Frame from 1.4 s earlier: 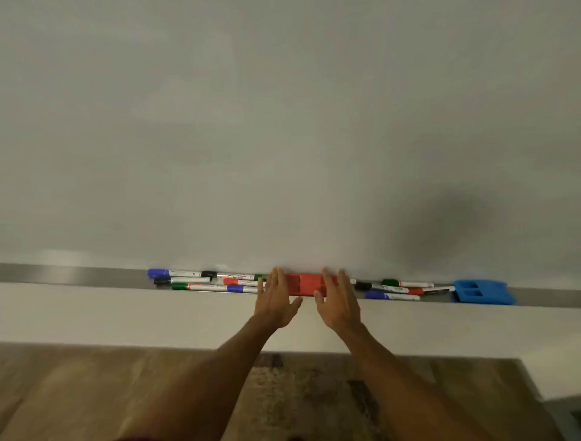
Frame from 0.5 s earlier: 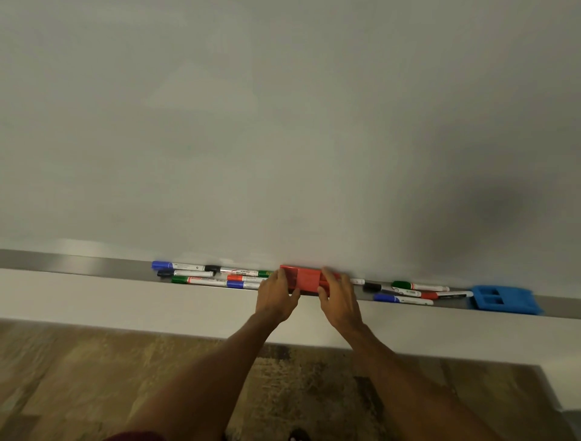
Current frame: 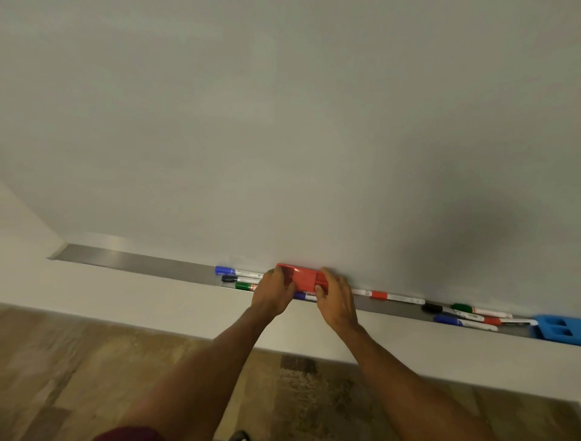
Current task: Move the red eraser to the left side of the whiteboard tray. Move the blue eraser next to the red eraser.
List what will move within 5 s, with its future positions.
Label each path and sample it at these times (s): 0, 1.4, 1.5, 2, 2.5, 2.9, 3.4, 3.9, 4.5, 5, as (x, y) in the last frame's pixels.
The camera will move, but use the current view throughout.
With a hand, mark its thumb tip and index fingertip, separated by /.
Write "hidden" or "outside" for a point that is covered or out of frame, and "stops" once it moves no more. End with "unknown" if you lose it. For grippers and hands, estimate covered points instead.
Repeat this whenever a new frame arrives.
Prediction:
red eraser: (302, 278) (162, 265) (161, 264) (152, 264) stops
left hand: (293, 282)/(284, 274) (124, 265)/(128, 261) (121, 268)/(126, 261) (178, 279)/(176, 255) (213, 301)/(208, 266) (219, 303)/(218, 268) (240, 307)/(237, 272) (301, 310)/(285, 273) (433, 325)/(400, 289) (527, 341)/(511, 307)
right hand: (316, 287)/(323, 269) (153, 271)/(161, 264) (151, 271)/(159, 265) (186, 279)/(187, 267) (229, 303)/(232, 274) (262, 311)/(262, 283) (282, 309)/(282, 283) (345, 311)/(347, 287) (452, 328)/(454, 304) (563, 333)/(573, 324)

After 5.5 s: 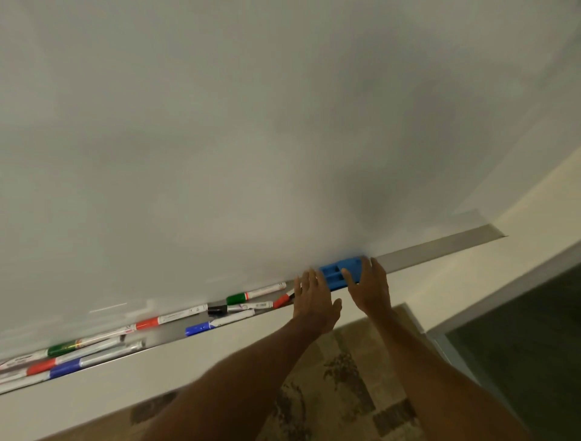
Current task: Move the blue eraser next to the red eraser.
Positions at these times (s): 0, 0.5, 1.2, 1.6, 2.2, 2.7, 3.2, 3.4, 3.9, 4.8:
blue eraser: (344, 273) (344, 273) (342, 273) (310, 283) (184, 317) (9, 373) outside outside outside outside
left hand: (339, 297)/(317, 267) (346, 298)/(324, 270) (342, 300)/(321, 270) (299, 309)/(282, 277) (146, 342)/(145, 319) outside outside outside outside outside
right hand: (345, 271)/(362, 261) (344, 274)/(362, 262) (343, 276)/(363, 261) (307, 287)/(334, 271) (170, 328)/(206, 296) outside/(38, 346) outside outside outside outside

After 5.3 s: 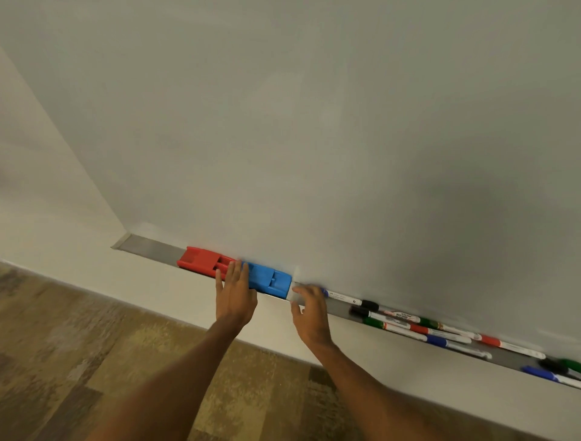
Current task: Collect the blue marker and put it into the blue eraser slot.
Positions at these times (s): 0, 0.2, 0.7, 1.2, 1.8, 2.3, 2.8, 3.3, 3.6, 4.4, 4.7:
blue-capped marker: (338, 296) (338, 296) (338, 296) (330, 299) (338, 304) (361, 310) (416, 331) (427, 339) (447, 349) (512, 362) (512, 364)
blue-capped marker: (458, 348) (458, 348) (458, 348) (458, 348) (458, 348) (458, 348) (458, 348) (463, 349) (473, 340) (519, 357) (520, 358)
left hand: (250, 284)/(243, 259) (275, 294)/(269, 266) (315, 316)/(312, 286) (315, 312)/(309, 290) (314, 296)/(307, 302) (364, 307)/(367, 306) (422, 326)/(424, 323) (433, 334)/(434, 332) (459, 345)/(452, 340) (525, 359)/(520, 351) (524, 362)/(521, 355)
right hand: (293, 302)/(294, 288) (320, 312)/(321, 299) (339, 315)/(343, 292) (340, 311)/(343, 294) (346, 307)/(346, 305) (385, 313)/(391, 315) (476, 346)/(476, 345) (484, 352)/(481, 355) (498, 349)/(492, 348) (552, 365)/(538, 363) (575, 384)/(562, 373)

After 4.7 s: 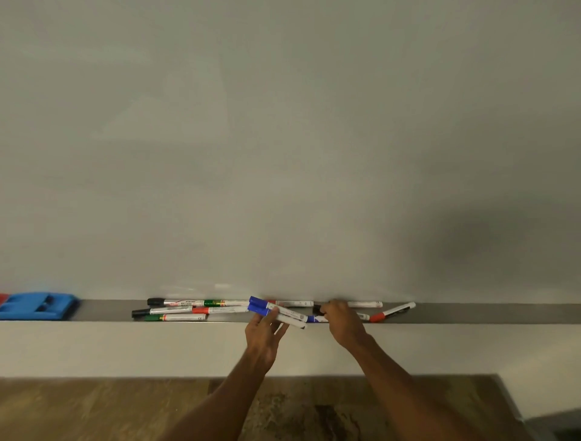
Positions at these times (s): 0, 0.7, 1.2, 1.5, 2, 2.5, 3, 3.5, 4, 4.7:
blue-capped marker: (277, 317) (277, 322) (285, 327) (266, 329) (190, 331) (72, 340) (74, 336) (78, 327) (77, 317) (84, 314)
blue-capped marker: (279, 310) (278, 316) (286, 321) (269, 323) (196, 324) (83, 332) (85, 328) (88, 319) (87, 310) (91, 308)
blue-capped marker: (325, 319) (322, 319) (297, 310) (273, 313) (202, 315) (90, 324) (94, 319) (95, 311) (95, 301) (100, 300)
green-capped marker: (175, 317) (175, 317) (175, 317) (175, 317) (175, 317) (192, 317) (218, 318) (209, 318) stops
green-capped marker: (230, 303) (230, 303) (230, 303) (230, 303) (230, 303) (228, 304) (247, 303) (260, 304) stops
black-capped marker: (175, 302) (175, 302) (175, 302) (175, 302) (175, 302) (175, 303) (192, 303) (201, 303) stops
black-capped marker: (162, 311) (162, 311) (162, 311) (162, 311) (162, 311) (150, 313) (177, 313) (192, 310) stops
red-capped marker: (221, 310) (221, 310) (221, 310) (221, 310) (221, 310) (221, 309) (250, 310) (267, 311) stops
left hand: (277, 313)/(277, 307) (277, 317)/(275, 313) (286, 319)/(286, 316) (271, 316)/(268, 315) (197, 319)/(194, 317) (87, 327)/(89, 327) (89, 323)/(92, 323) (91, 315)/(99, 315) (89, 305)/(93, 307) (76, 315)/(84, 289)
right hand: (328, 319)/(323, 313) (324, 320)/(324, 313) (297, 312)/(298, 307) (271, 316)/(273, 309) (221, 309)/(223, 293) (138, 334)/(146, 301) (166, 341)/(174, 303) (115, 305)/(133, 287) (119, 302)/(123, 299) (126, 302)/(133, 301)

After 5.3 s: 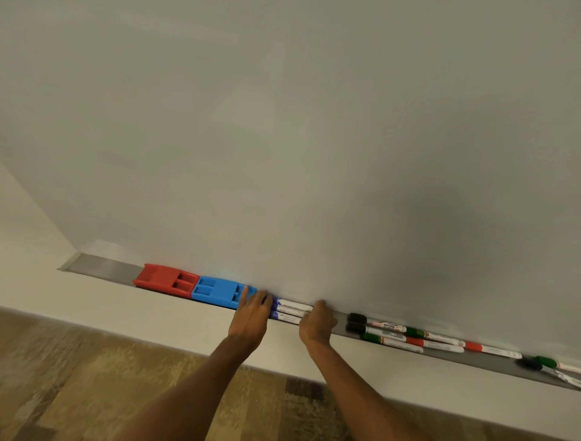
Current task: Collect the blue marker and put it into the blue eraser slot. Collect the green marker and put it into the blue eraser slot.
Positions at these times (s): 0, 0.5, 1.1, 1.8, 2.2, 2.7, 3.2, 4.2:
green-capped marker: (392, 343) (392, 343) (392, 343) (392, 343) (402, 346) (410, 341) (419, 352) (433, 359)
left hand: (264, 312)/(270, 290) (265, 312)/(268, 292) (288, 318)/(290, 299) (381, 351)/(361, 314) (394, 357)/(381, 321) (420, 340)/(406, 332) (419, 343)/(417, 339) (437, 354)/(433, 349)
right hand: (309, 316)/(315, 309) (302, 314)/(309, 307) (323, 315)/(323, 315) (405, 350)/(403, 333) (413, 347)/(409, 336) (422, 344)/(417, 337) (454, 347)/(448, 334) (459, 350)/(454, 340)

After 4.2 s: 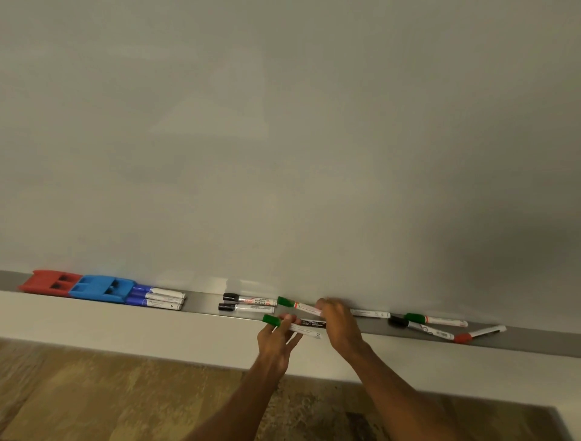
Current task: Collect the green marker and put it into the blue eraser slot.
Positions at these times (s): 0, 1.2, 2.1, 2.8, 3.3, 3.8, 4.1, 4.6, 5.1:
green-capped marker: (291, 326) (371, 323) (383, 331) (349, 324) (284, 316) (178, 316) (176, 315) (203, 312) (208, 308)
green-capped marker: (304, 307) (369, 316) (382, 324) (350, 318) (285, 309) (181, 309) (179, 308) (207, 306) (212, 302)
green-capped marker: (436, 320) (436, 320) (431, 324) (358, 311) (287, 302) (180, 302) (178, 300) (206, 299) (212, 295)
black-capped marker: (250, 300) (250, 300) (250, 300) (250, 300) (250, 300) (249, 300) (259, 301) (293, 306) (289, 306)
black-capped marker: (246, 307) (246, 307) (246, 307) (246, 307) (246, 307) (245, 308) (256, 309) (289, 315) (285, 314)
left hand: (290, 320)/(292, 316) (368, 315)/(369, 314) (382, 323)/(384, 323) (352, 318)/(351, 313) (282, 304)/(281, 302) (173, 307)/(172, 304) (171, 307)/(172, 304) (201, 304)/(201, 301) (205, 300)/(208, 298)
right hand: (316, 314)/(316, 306) (436, 327)/(431, 315) (435, 334)/(439, 318) (362, 311)/(359, 308) (293, 299)/(293, 290) (220, 310)/(228, 289) (228, 328)/(239, 295) (248, 316)/(261, 302) (232, 299)/(233, 292)

